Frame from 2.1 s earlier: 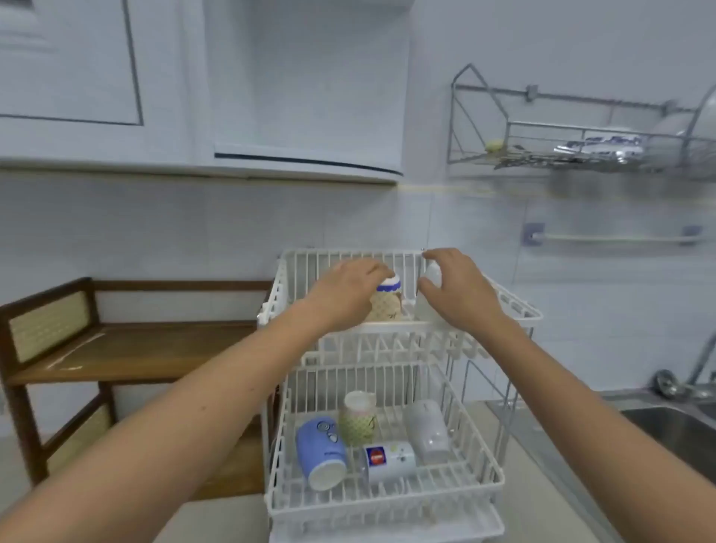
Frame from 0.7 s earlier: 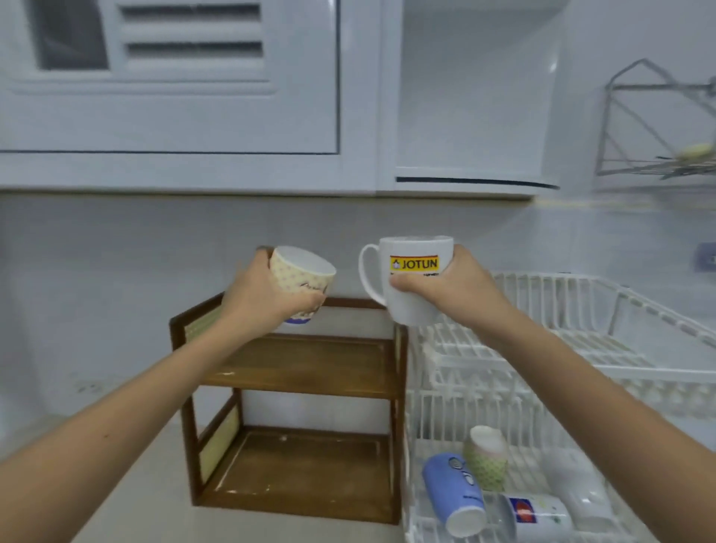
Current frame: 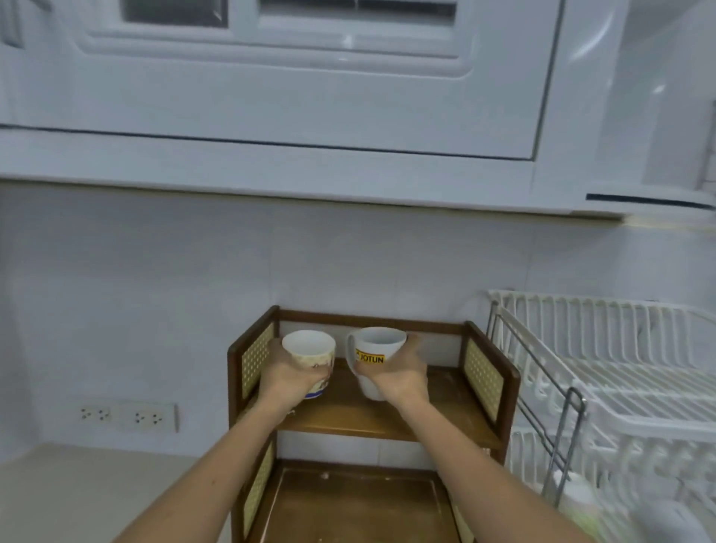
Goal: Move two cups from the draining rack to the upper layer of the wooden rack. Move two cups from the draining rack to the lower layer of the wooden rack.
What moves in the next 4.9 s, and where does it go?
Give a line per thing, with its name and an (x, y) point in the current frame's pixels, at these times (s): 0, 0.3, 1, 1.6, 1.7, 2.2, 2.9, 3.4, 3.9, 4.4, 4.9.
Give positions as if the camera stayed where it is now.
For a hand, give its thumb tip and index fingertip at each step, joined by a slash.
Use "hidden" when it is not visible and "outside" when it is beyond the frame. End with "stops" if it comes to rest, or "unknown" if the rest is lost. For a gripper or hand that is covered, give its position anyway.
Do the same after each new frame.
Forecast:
blue cartoon face mug: outside outside outside (538, 532) (532, 537) outside outside (306, 494) (302, 487) (298, 492) (298, 492)
small white mug with red and blue logo: outside outside outside outside outside outside outside (366, 501) (360, 497) stops
left hand: (330, 367)/(290, 343) (328, 370)/(289, 348) outside outside/(508, 508) (584, 542)/(499, 509) outside outside/(290, 507) (325, 503)/(290, 461) (316, 502)/(284, 462) outside outside/(619, 529)
right hand: (350, 357)/(395, 343) (351, 365)/(392, 347) outside outside outside outside/(644, 535) outside (347, 520)/(374, 485) (355, 513)/(370, 479) outside outside/(702, 533)

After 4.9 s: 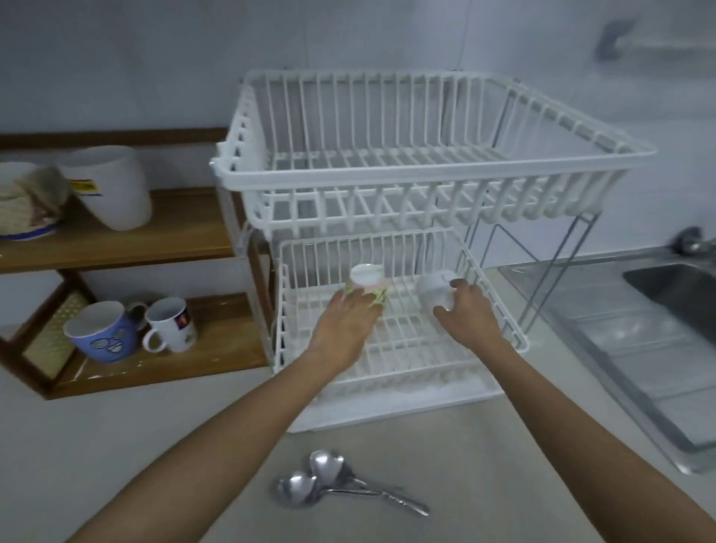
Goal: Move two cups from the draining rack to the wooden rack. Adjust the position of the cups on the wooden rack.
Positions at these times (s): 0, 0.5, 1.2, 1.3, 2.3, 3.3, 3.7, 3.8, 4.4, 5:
yellow-green patterned mug: (367, 286) (364, 285) (379, 337) (343, 378) (154, 331) (222, 313) (238, 316) (237, 317) (228, 323) (228, 323)
white Jotun mug with broken handle: (437, 292) (437, 285) (448, 299) (432, 321) (123, 220) (161, 188) stops
left hand: (353, 324)/(378, 298) (359, 298)/(391, 284) (398, 368)/(366, 307) (353, 415)/(330, 343) (169, 342)/(137, 307) (236, 325)/(210, 298) (251, 330)/(225, 307) (251, 331)/(224, 309) (130, 328)/(148, 315) (39, 177)/(44, 166)
right hand: (435, 311)/(452, 287) (416, 299)/(456, 279) (439, 294)/(453, 270) (420, 332)/(426, 299) (62, 227)/(160, 179) (210, 416)/(240, 381) (205, 427)/(245, 381) (205, 427)/(245, 381) (192, 399)/(213, 370) (56, 176)/(93, 137)

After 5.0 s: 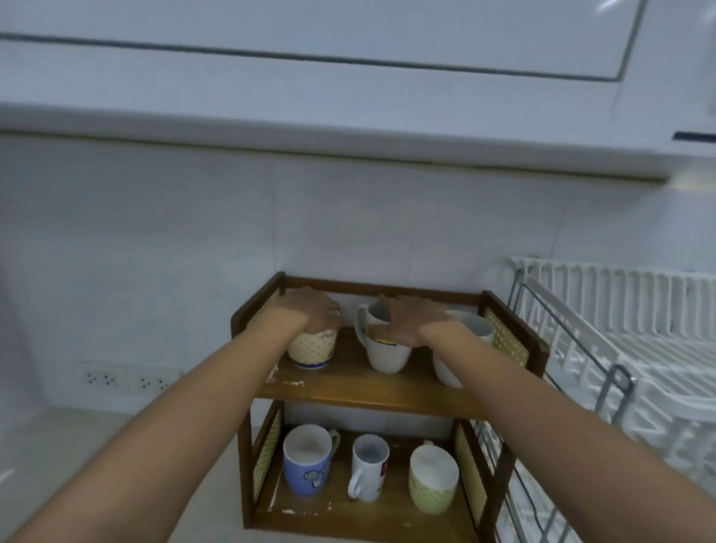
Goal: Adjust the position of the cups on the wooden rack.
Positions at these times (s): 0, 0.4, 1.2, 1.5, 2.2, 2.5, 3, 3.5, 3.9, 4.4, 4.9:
cream Paris Eiffel Tower mug: (313, 344) (310, 338) (310, 341) (309, 330) stops
left hand: (347, 321)/(334, 308) (307, 344)/(330, 305) (368, 325)/(354, 282) (416, 339)/(403, 297) (409, 339)/(399, 296) (383, 410)/(396, 388) (308, 475)/(334, 436) (295, 479)/(327, 428) (314, 472)/(322, 419) (379, 472)/(375, 426) (378, 474)/(378, 438)
right hand: (366, 325)/(381, 292) (373, 336)/(379, 297) (429, 335)/(407, 299) (428, 332)/(453, 312) (433, 329)/(447, 305) (424, 356)/(435, 351) (378, 476)/(349, 436) (367, 476)/(366, 454) (365, 471)/(356, 440) (431, 473)/(416, 445) (419, 484)/(408, 448)

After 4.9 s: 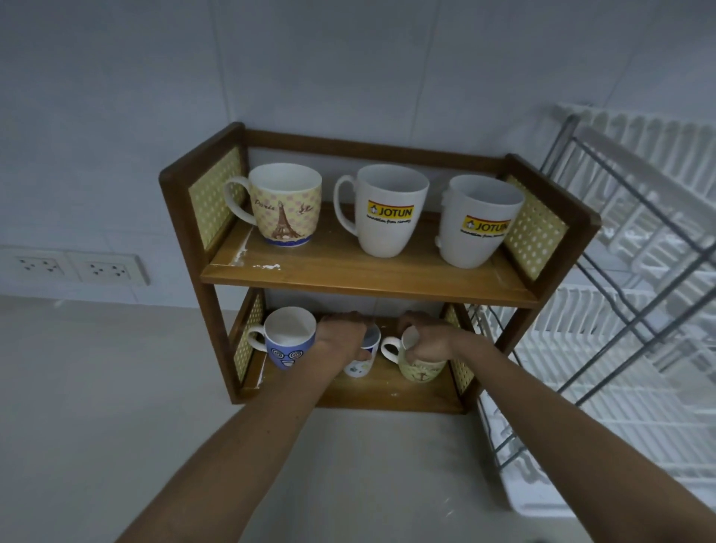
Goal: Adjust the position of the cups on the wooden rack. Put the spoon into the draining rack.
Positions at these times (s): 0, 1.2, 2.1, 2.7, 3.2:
metal spoon: hidden outside outside (567, 392) (541, 395)
metal spoon: hidden outside outside (585, 389) (562, 391)
left hand: (368, 355)/(368, 321) outside outside (575, 392)/(574, 397) (539, 395)/(550, 400)
right hand: (409, 363)/(399, 330) outside outside (582, 393)/(581, 383) (560, 388)/(557, 383)

